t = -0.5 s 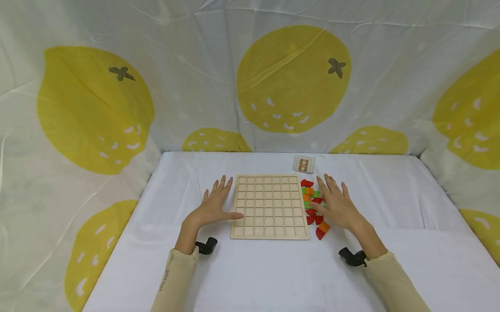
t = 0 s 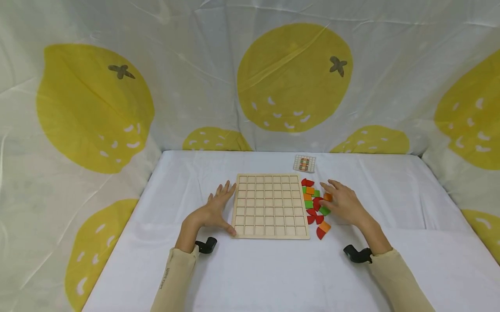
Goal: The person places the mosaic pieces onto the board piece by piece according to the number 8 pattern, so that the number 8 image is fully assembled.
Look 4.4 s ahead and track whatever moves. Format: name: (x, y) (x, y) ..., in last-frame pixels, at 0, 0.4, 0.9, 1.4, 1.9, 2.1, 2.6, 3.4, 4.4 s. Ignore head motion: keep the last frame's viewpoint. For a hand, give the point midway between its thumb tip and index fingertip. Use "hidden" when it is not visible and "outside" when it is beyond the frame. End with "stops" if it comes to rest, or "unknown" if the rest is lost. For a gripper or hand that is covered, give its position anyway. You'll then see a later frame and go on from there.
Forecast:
red quarter-circle tile: (317, 202) (317, 202) (318, 202) (319, 202) (319, 202) (320, 202) (322, 199) (306, 196) (279, 186)
right hand: (316, 194) (316, 200) (317, 203) (317, 203) (319, 204) (318, 204) (319, 203) (302, 198) (276, 187)

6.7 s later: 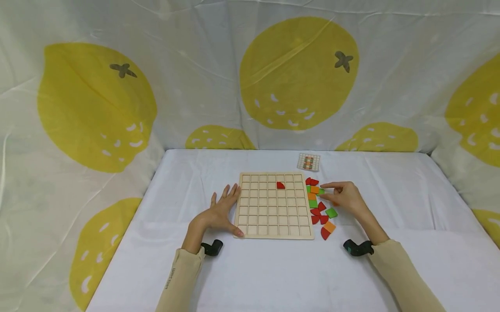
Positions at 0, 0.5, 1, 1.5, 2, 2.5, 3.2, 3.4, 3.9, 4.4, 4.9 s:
orange square tile: (315, 190) (314, 190) (304, 187) (281, 186) (275, 184) stops
right hand: (317, 192) (313, 192) (302, 190) (280, 187) (272, 185) (270, 185) (282, 187) (293, 190) (311, 189) (312, 183) (311, 188)

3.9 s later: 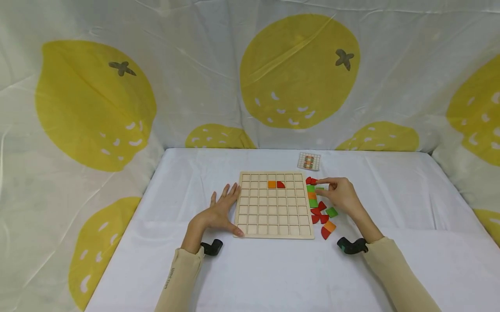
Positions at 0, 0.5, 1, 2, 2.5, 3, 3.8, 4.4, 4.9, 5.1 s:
red quarter-circle tile: (314, 182) (314, 182) (313, 184) (312, 186) (313, 187) (287, 185) (266, 185) stops
right hand: (311, 188) (312, 182) (311, 187) (309, 186) (311, 188) (285, 186) (263, 185) (260, 184) (262, 184) (270, 185)

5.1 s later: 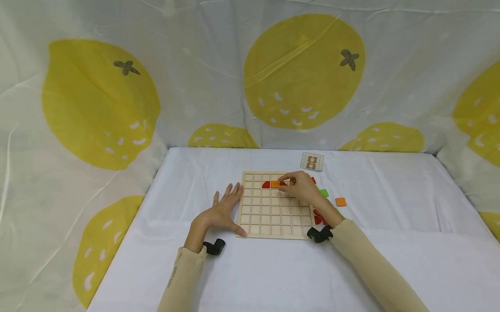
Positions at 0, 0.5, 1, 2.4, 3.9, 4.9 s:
green square tile: (323, 192) (323, 192) (323, 191) (315, 194) (284, 192) (285, 192)
right hand: (273, 185) (302, 188) (317, 192) (313, 195) (281, 192) (316, 192)

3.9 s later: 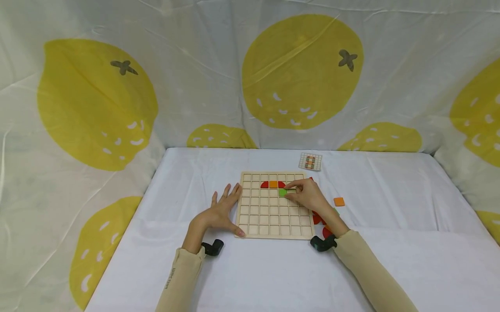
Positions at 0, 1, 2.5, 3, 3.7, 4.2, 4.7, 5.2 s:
red quarter-circle tile: (323, 207) (323, 207) (326, 199) (329, 196) (324, 198) (324, 198) (324, 200) (317, 199)
right hand: (280, 193) (314, 193) (324, 199) (327, 201) (324, 203) (320, 201) (321, 203) (314, 201)

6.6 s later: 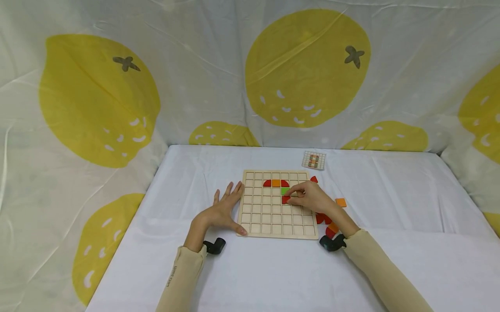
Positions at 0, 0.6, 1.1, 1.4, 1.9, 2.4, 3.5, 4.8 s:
orange square tile: (317, 196) (317, 196) (317, 196) (317, 196) (317, 196) (317, 195) (319, 194) (302, 195)
right hand: (280, 200) (291, 198) (312, 199) (318, 198) (317, 196) (317, 195) (318, 195) (299, 197)

